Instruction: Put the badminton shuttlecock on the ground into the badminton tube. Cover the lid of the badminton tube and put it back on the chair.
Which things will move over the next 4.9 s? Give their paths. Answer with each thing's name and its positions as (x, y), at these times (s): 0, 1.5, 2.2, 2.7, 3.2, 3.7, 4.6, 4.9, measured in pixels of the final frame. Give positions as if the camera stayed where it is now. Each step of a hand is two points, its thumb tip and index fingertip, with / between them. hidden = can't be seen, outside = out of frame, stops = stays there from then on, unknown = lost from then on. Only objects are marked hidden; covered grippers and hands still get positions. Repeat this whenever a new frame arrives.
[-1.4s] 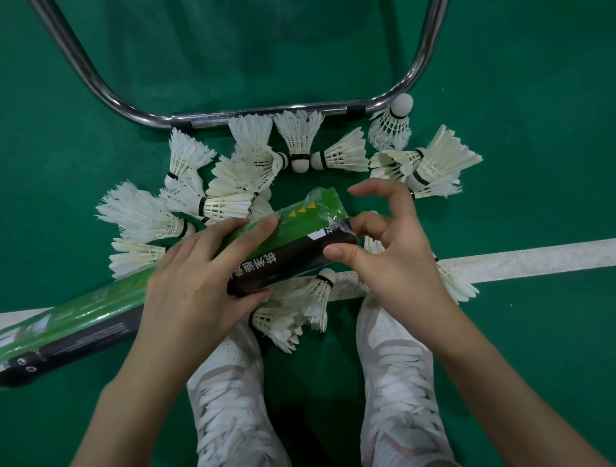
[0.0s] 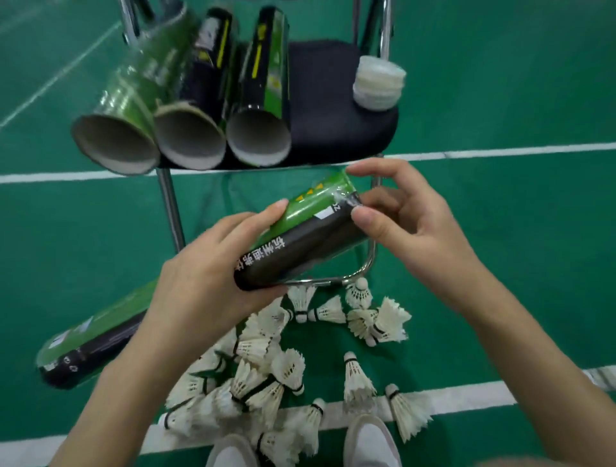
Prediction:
green and black tube in plastic wrap: (202, 284) (205, 181) (187, 181) (184, 213) (176, 247) (154, 251) outside outside
white plastic tube lid: (380, 72) (368, 66) outside outside (365, 30) outside hidden outside
left hand: (286, 294)/(283, 198) (303, 170)/(276, 43) (299, 174)/(261, 34) (315, 202)/(268, 49) (311, 233)/(273, 82) (298, 232)/(253, 83) outside (367, 14)/outside
right hand: (351, 212)/(346, 175) (367, 78)/(374, 76) outside (297, 38)/outside (308, 71)/outside (285, 56)/outside unknown

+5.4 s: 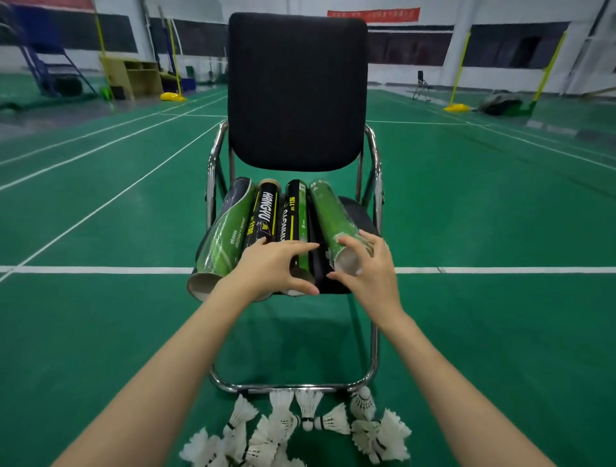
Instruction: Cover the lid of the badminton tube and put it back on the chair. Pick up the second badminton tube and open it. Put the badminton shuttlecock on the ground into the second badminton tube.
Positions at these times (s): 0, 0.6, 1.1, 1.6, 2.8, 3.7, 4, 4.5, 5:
green and black tube in plastic wrap: (336, 223) (323, 231) (323, 230) (323, 230) (323, 230) hidden hidden hidden hidden
white plastic tube lid: (350, 261) (335, 276) (345, 273) (345, 273) (345, 273) hidden hidden hidden hidden
black and green tube with yellow stripe: (295, 226) (295, 226) (290, 237) (322, 230) (208, 432) (215, 466) outside (240, 466) (243, 463)
white feather shuttlecock: (333, 420) (333, 420) (333, 420) (333, 420) (333, 420) (332, 418) (332, 420) (315, 430) hidden
left hand: (320, 291)/(319, 238) (295, 303)/(299, 241) (281, 316)/(277, 261) (299, 310)/(292, 239) (309, 421)/(301, 367) (289, 457)/(279, 411) (295, 463)/(286, 414) outside/(297, 423) outside/(295, 419)
right hand: (326, 273)/(337, 237) (313, 302)/(321, 249) (300, 290)/(293, 257) (328, 277)/(358, 230) (332, 398)/(335, 364) (335, 417)/(344, 407) (338, 416)/(342, 412) (318, 444)/(317, 435) (299, 458)/(306, 444)

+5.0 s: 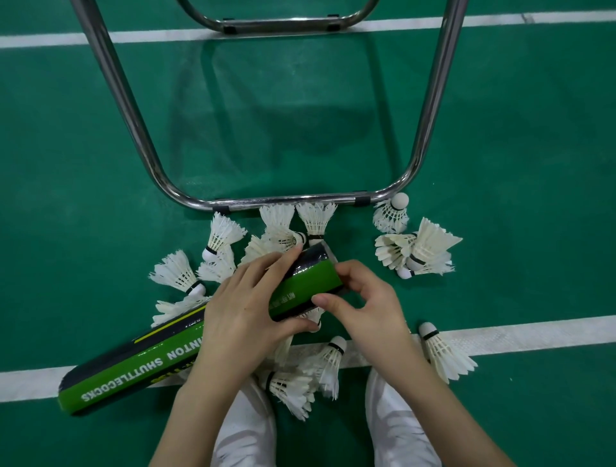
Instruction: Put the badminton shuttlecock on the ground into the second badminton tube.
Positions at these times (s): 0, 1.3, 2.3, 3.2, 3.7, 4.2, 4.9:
black and green tube with yellow stripe: (202, 329) (226, 329) (222, 326) (228, 323) (225, 322) (225, 326) (233, 325)
white feather shuttlecock: (430, 245) (429, 247) (359, 252) hidden hidden hidden hidden
left hand: (319, 320)/(299, 244) (326, 317)/(313, 247) (320, 316)/(310, 246) (324, 318)/(316, 247) (325, 319)/(318, 248) (324, 323)/(319, 252) (330, 319)/(322, 253)
right hand: (309, 295)/(321, 280) (430, 247)/(435, 227) (364, 269)/(366, 260) (346, 292)/(367, 264) (347, 294)/(351, 275) (353, 296)/(355, 283) (431, 269)/(445, 246)

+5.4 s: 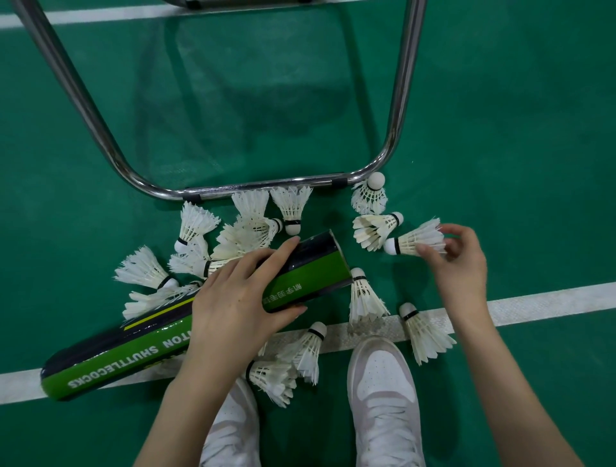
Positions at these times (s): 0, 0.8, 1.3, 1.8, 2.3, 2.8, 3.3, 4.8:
white feather shuttlecock: (417, 240) (337, 242) hidden hidden hidden hidden hidden hidden
white feather shuttlecock: (365, 299) (365, 299) (365, 299) (365, 299) (365, 299) (365, 299) (362, 294) (348, 281)
left hand: (302, 305)/(288, 237) (301, 305)/(286, 231) (302, 303)/(287, 231) (302, 306)/(290, 237) (299, 307)/(286, 238) (301, 307)/(285, 239) (301, 307)/(285, 239) (309, 320)/(298, 247)
right hand: (415, 243)/(431, 229) (323, 276)/(333, 243) (313, 283)/(331, 247) (313, 286)/(324, 251) (325, 289)/(332, 255) (370, 331)/(374, 305) (358, 315)/(361, 287) (323, 293)/(355, 235)

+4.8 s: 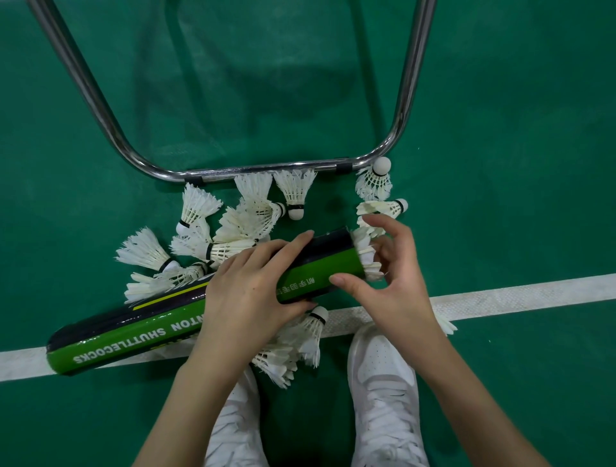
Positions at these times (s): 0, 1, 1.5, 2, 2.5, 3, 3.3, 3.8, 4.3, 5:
black and green tube with yellow stripe: (205, 302) (204, 302) (195, 300) (194, 301) (194, 301) (194, 303) (195, 301) (198, 299) (192, 298) (155, 303)
white feather shuttlecock: (380, 212) (380, 212) (380, 212) (379, 214) (375, 227) (373, 241) (360, 248) (353, 255) hidden hidden
left hand: (312, 303)/(303, 230) (313, 303)/(304, 234) (301, 296)/(292, 227) (301, 296)/(291, 227) (300, 297)/(290, 228) (299, 296)/(287, 227) (300, 297)/(288, 227) (303, 302)/(299, 231) (299, 300)/(294, 230) (268, 299)/(260, 231)
right hand: (328, 276)/(362, 217) (330, 277)/(336, 237) (369, 245)/(371, 220) (355, 229)/(382, 198) (378, 241)/(381, 225) (374, 248)/(397, 243) (334, 281)/(366, 247) (319, 281)/(350, 226) (318, 277)/(340, 230) (284, 276)/(291, 222)

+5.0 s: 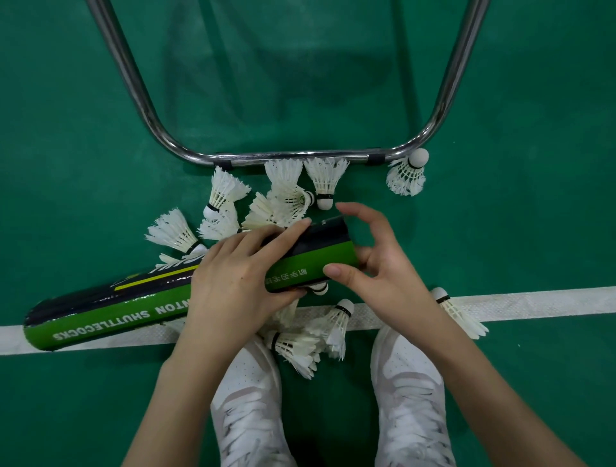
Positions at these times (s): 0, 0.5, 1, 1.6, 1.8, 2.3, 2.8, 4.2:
black and green tube with yellow stripe: (191, 285) (148, 289) (144, 295) (151, 296) (155, 298) (167, 298) (180, 293) (168, 292)
white feather shuttlecock: (291, 202) (291, 202) (320, 211) (324, 215) (330, 218) (357, 212) (327, 237) hidden
left hand: (301, 288)/(298, 219) (253, 283)/(240, 218) (249, 287)/(235, 224) (255, 289)/(242, 224) (260, 292)/(245, 227) (273, 289)/(259, 224) (282, 291)/(273, 222) (267, 286)/(251, 218)
right hand: (322, 265)/(336, 210) (299, 200)/(303, 179) (312, 218)/(323, 178) (327, 224)/(337, 194) (336, 222)/(347, 191) (367, 219)/(382, 193) (310, 266)/(325, 217) (322, 269)/(340, 211)

